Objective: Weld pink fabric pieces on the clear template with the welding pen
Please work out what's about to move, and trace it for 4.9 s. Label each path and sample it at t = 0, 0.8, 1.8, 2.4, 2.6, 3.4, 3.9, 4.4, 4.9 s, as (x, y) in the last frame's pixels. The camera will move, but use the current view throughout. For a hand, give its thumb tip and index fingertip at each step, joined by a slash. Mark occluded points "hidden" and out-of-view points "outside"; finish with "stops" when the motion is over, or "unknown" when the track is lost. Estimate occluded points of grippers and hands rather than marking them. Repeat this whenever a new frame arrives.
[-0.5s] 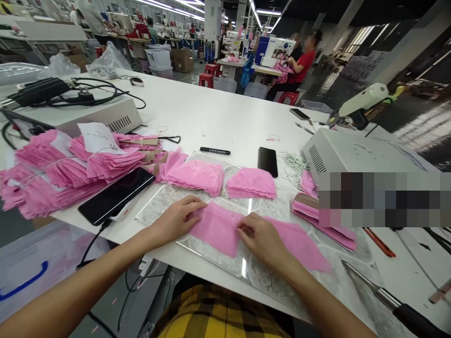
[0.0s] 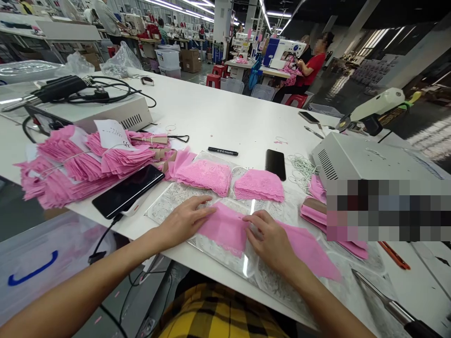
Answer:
pink fabric piece: (223, 227) (224, 225) (220, 217) stops
pink fabric piece: (307, 250) (307, 250) (307, 250) (299, 246) stops
left hand: (207, 215)/(216, 210) (196, 211)/(218, 210) (275, 273)/(292, 262) (272, 275)/(290, 263) (271, 273)/(289, 263) (272, 272)/(292, 263) (282, 271)/(305, 262) (283, 270)/(302, 258) (284, 268)/(302, 256)
right hand: (248, 226)/(242, 222) (255, 238)/(249, 237) (344, 285)/(335, 266) (334, 264)/(323, 257) (338, 270)/(327, 263) (332, 260)/(332, 265) (347, 287)/(339, 271) (338, 266)/(341, 272) (342, 271)/(338, 265)

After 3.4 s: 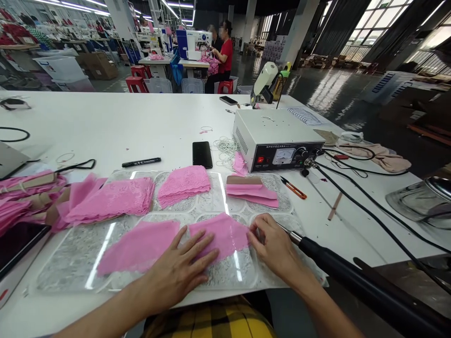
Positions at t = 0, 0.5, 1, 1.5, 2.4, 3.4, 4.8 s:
left hand: (206, 272)/(220, 251) (216, 264)/(231, 243) (217, 261)/(230, 240) (218, 260)/(230, 238) (217, 261)/(230, 240) (219, 262)/(232, 240) (231, 257)/(245, 242)
right hand: (251, 229)/(252, 233) (262, 247)/(252, 238) (256, 231)/(259, 235) (257, 235)/(256, 230) (255, 228)/(256, 236) (258, 231)/(256, 228) (348, 266)/(354, 244)

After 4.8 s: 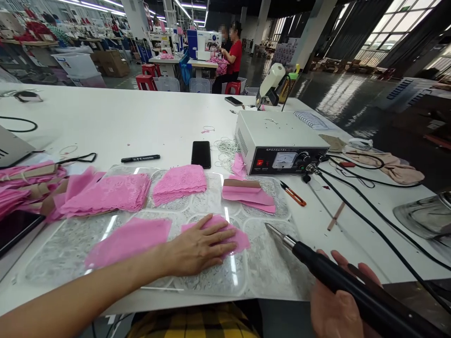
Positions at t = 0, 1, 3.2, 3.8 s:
black welding pen with metal tip: (356, 293) (338, 277) (309, 263) (332, 269)
left hand: (221, 261)/(236, 246) (225, 266)/(238, 248) (173, 269)/(197, 261) (168, 264)/(196, 256)
right hand: (343, 283)/(351, 259) (348, 279)/(333, 258) (324, 266)/(313, 250) (332, 268)/(323, 249)

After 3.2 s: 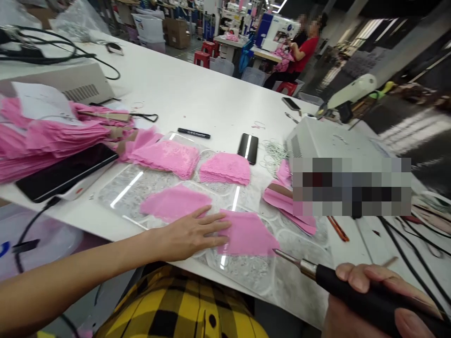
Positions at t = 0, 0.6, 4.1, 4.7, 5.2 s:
black welding pen with metal tip: (373, 302) (402, 321) hidden (243, 252) (265, 238)
left hand: (206, 239)/(228, 242) (203, 233)/(229, 237) (183, 232)/(197, 220) (192, 219)/(190, 224) (184, 223)/(186, 226)
right hand: (403, 316)/(391, 294) (406, 320)/(401, 298) unknown

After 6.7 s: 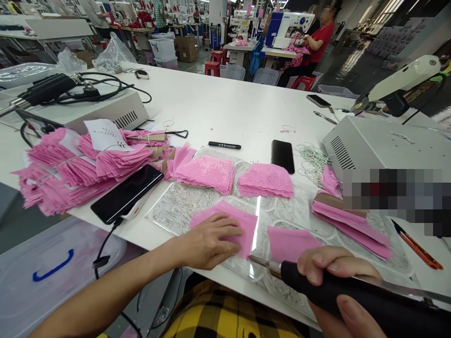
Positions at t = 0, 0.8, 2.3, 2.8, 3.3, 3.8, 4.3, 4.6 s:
black welding pen with metal tip: (349, 300) (344, 297) hidden hidden (264, 255) (225, 244) stops
left hand: (236, 253)/(240, 254) (236, 252)/(240, 255) (223, 211)/(223, 212) (223, 206)/(226, 208) (190, 219)/(211, 222) stops
right hand: (343, 287)/(340, 277) (333, 284)/(330, 277) unknown

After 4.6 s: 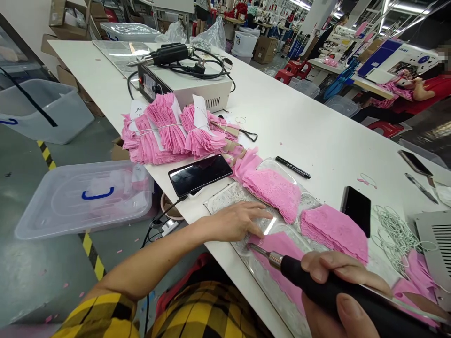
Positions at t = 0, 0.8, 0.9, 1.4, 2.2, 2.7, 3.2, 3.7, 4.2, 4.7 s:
black welding pen with metal tip: (340, 300) (357, 298) (377, 303) outside outside outside outside outside outside outside
left hand: (246, 225)/(262, 241) (242, 222)/(262, 239) (242, 223)/(263, 237) (278, 243)/(290, 251) (289, 230)/(284, 235) (298, 239)/(293, 244) (310, 247)/(307, 249) (317, 294)/(318, 280) (315, 308)/(320, 291) (315, 305)/(321, 292)
right hand: (343, 291)/(342, 278) (355, 284)/(361, 275) (373, 289)/(376, 277) (434, 303)/(442, 293) outside outside outside outside outside outside

